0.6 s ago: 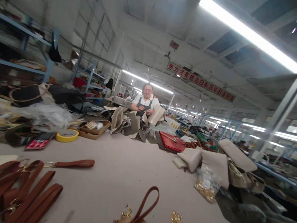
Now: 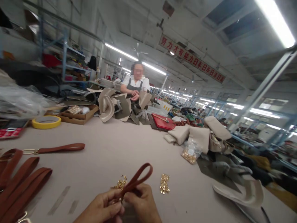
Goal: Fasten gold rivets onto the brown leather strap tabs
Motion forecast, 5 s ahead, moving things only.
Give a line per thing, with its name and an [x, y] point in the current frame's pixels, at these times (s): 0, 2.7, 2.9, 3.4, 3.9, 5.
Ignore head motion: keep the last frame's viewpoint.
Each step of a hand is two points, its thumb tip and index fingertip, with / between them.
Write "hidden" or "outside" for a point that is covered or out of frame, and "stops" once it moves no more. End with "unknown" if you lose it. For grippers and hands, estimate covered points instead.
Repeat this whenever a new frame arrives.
brown leather loop strap with gold clasp: [135, 180] [129, 178] [130, 176] [131, 178] [133, 176] [130, 173]
small gold rivet cap: hidden hidden [136, 189] [118, 198] [120, 195] hidden
left hand: [127, 201]/[128, 202] [120, 193]/[119, 196] [120, 194]/[119, 195] [117, 194]/[119, 198] [118, 197]/[123, 198] [122, 195]/[121, 201]
right hand: [123, 196]/[120, 196] [150, 187]/[148, 188] [137, 189]/[137, 191] [123, 198]/[120, 205] [125, 198]/[119, 204] [125, 191]/[127, 191]

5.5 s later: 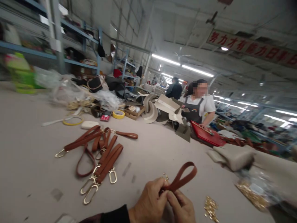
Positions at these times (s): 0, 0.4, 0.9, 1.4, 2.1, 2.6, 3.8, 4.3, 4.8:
brown leather loop strap with gold clasp: [180, 178] [184, 181] outside hidden hidden hidden hidden hidden hidden
brown leather loop strap with gold clasp: [126, 134] [126, 134] [126, 134] [126, 134] [126, 134] [126, 134] [126, 134] [128, 140] [146, 132]
left hand: [166, 193]/[170, 195] [170, 189]/[177, 190] [163, 179]/[162, 169] [162, 179]/[159, 168] [160, 179]/[158, 169] [156, 173]/[157, 169] [128, 140]/[131, 141] [126, 139]/[130, 137] [150, 143]/[148, 139]
right hand: [166, 191]/[161, 186] [168, 191]/[164, 190] [215, 222]/[208, 214] unknown

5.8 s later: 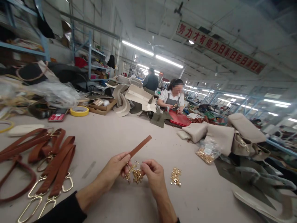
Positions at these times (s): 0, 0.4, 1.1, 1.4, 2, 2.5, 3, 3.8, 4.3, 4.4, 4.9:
brown leather loop strap with gold clasp: [139, 147] [140, 152] [146, 155] [145, 157] [147, 156] [144, 154] [142, 155] [148, 158] [153, 159] [151, 159] [154, 160]
small gold rivet cap: hidden hidden hidden hidden hidden hidden hidden hidden [158, 176] [149, 175] [138, 173]
left hand: [134, 154]/[134, 158] [136, 162]/[139, 153] [138, 168]/[144, 164] [138, 169]/[142, 164] [140, 170]/[144, 170] [138, 164]/[140, 159] [137, 161]/[138, 159] [141, 168]/[141, 171] [138, 169]/[139, 173] [138, 170]/[139, 173] [138, 171]/[141, 175]
right hand: [142, 163]/[142, 166] [142, 165]/[142, 165] [137, 167]/[138, 167] [139, 167]/[138, 167] [139, 169]/[142, 169] [156, 172]/[157, 167] [177, 183]/[169, 180] [177, 185]/[169, 181] [162, 177]/[161, 179] [153, 176]/[151, 177] [143, 175]/[138, 178]

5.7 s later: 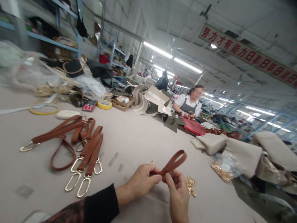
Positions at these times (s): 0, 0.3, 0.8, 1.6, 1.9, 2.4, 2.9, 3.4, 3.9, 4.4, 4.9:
brown leather loop strap with gold clasp: [172, 164] [172, 167] [180, 169] outside hidden hidden hidden hidden hidden hidden hidden
long brown leather strap with gold clasps: [57, 132] [57, 132] [57, 132] [57, 132] [57, 132] [57, 132] [57, 132] [57, 132] [57, 132] [98, 163] hidden
left hand: [161, 179]/[160, 180] [158, 180]/[160, 182] [165, 180]/[171, 177] [157, 171]/[157, 160] [155, 168]/[154, 159] [151, 164]/[154, 160] [147, 159]/[151, 156] [146, 161]/[151, 157] [114, 148]/[116, 145] unknown
right hand: [166, 174]/[166, 171] [158, 178]/[153, 175] [163, 176]/[159, 172] outside outside unknown

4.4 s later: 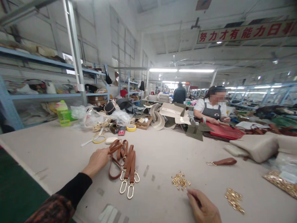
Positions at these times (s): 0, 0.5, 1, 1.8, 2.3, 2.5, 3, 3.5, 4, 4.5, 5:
long brown leather strap with gold clasps: [137, 153] [172, 169] [225, 217] [190, 193] [186, 193] [185, 193] [191, 185] [193, 187] [185, 203] [186, 204] [187, 187]
right hand: [189, 196]/[187, 193] [208, 185]/[208, 186] [227, 187]/[226, 191] [221, 186]/[222, 185] [199, 188]/[198, 189] [198, 189]/[197, 190] [197, 190]/[199, 193] [199, 191]/[205, 194] [246, 209]/[240, 199] [241, 204]/[238, 202] [204, 201]/[203, 203]

